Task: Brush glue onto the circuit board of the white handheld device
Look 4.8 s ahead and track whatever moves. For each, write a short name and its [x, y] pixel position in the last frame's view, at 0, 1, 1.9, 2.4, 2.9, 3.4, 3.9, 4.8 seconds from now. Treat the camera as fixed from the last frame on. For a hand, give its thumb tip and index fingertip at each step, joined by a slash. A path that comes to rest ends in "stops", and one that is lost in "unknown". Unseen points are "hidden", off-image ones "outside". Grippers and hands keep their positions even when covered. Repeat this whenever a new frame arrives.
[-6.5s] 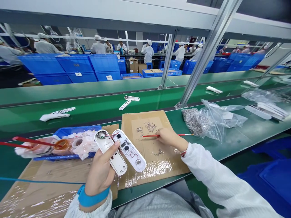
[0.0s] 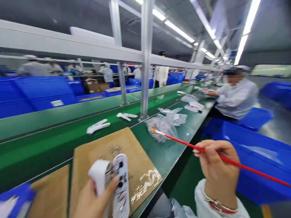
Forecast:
red-handled glue brush: [218, 157] [182, 188] [160, 126] [133, 113] [123, 108] [134, 129] [123, 155] [114, 186]
opened white handheld device: [112, 185] [93, 198] [77, 166] [75, 171] [62, 175] [60, 185] [54, 200] [30, 217]
opened white handheld device: [98, 127] [98, 127] [98, 127] [117, 118] [123, 115] [141, 138] [139, 141] [139, 141]
left hand: [116, 174]/[112, 170] [108, 173]/[103, 166] [88, 151]/[80, 149] [80, 160]/[76, 158] [72, 161]/[68, 160] [71, 163]/[65, 161] [65, 176]/[59, 175] [78, 170]/[75, 168]
right hand: [206, 148]/[209, 151] [180, 188]/[188, 190] [151, 114]/[147, 122] unknown

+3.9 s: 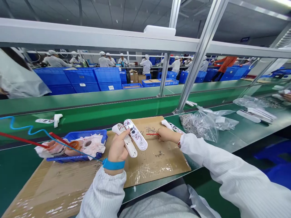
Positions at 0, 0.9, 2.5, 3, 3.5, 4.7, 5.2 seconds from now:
red-handled glue brush: [157, 134] [164, 144] hidden hidden hidden [158, 125] [157, 124]
opened white handheld device: [130, 137] [136, 134] [144, 108] stops
opened white handheld device: [50, 120] [50, 120] [50, 120] [79, 102] [133, 69] [164, 163] [140, 156]
left hand: [130, 129]/[127, 127] [138, 128]/[137, 126] unknown
right hand: [156, 137]/[157, 135] [147, 150]/[146, 152] unknown

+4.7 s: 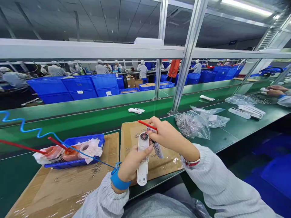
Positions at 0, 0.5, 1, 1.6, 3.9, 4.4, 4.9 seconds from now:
red-handled glue brush: [150, 126] [153, 126] [152, 133] [150, 149] hidden hidden [155, 147]
opened white handheld device: [147, 154] [132, 154] [128, 152] [120, 139] hidden hidden [129, 130]
left hand: [151, 145]/[154, 142] [138, 146]/[132, 141] [134, 143]/[129, 141] [121, 134]/[115, 133] unknown
right hand: [150, 132]/[146, 127] [152, 130]/[155, 129] unknown

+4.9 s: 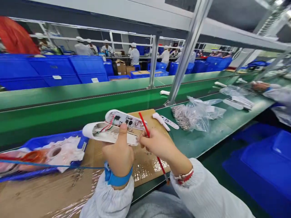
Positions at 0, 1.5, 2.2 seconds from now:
red-handled glue brush: [154, 147] [144, 142] [160, 162]
opened white handheld device: [117, 128] [126, 125] [135, 128]
left hand: [124, 123]/[111, 118] [130, 117]/[121, 113] [132, 119]/[131, 116]
right hand: [139, 140]/[141, 141] [148, 143]/[142, 143] [149, 152]/[145, 149]

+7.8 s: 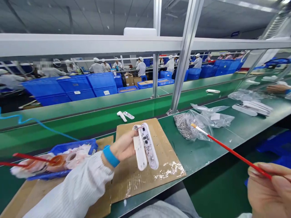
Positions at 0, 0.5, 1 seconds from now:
red-handled glue brush: hidden [128, 130] [66, 145]
opened white handheld device: [145, 146] outside outside
left hand: [143, 132]/[148, 133] [81, 207]/[84, 200] outside

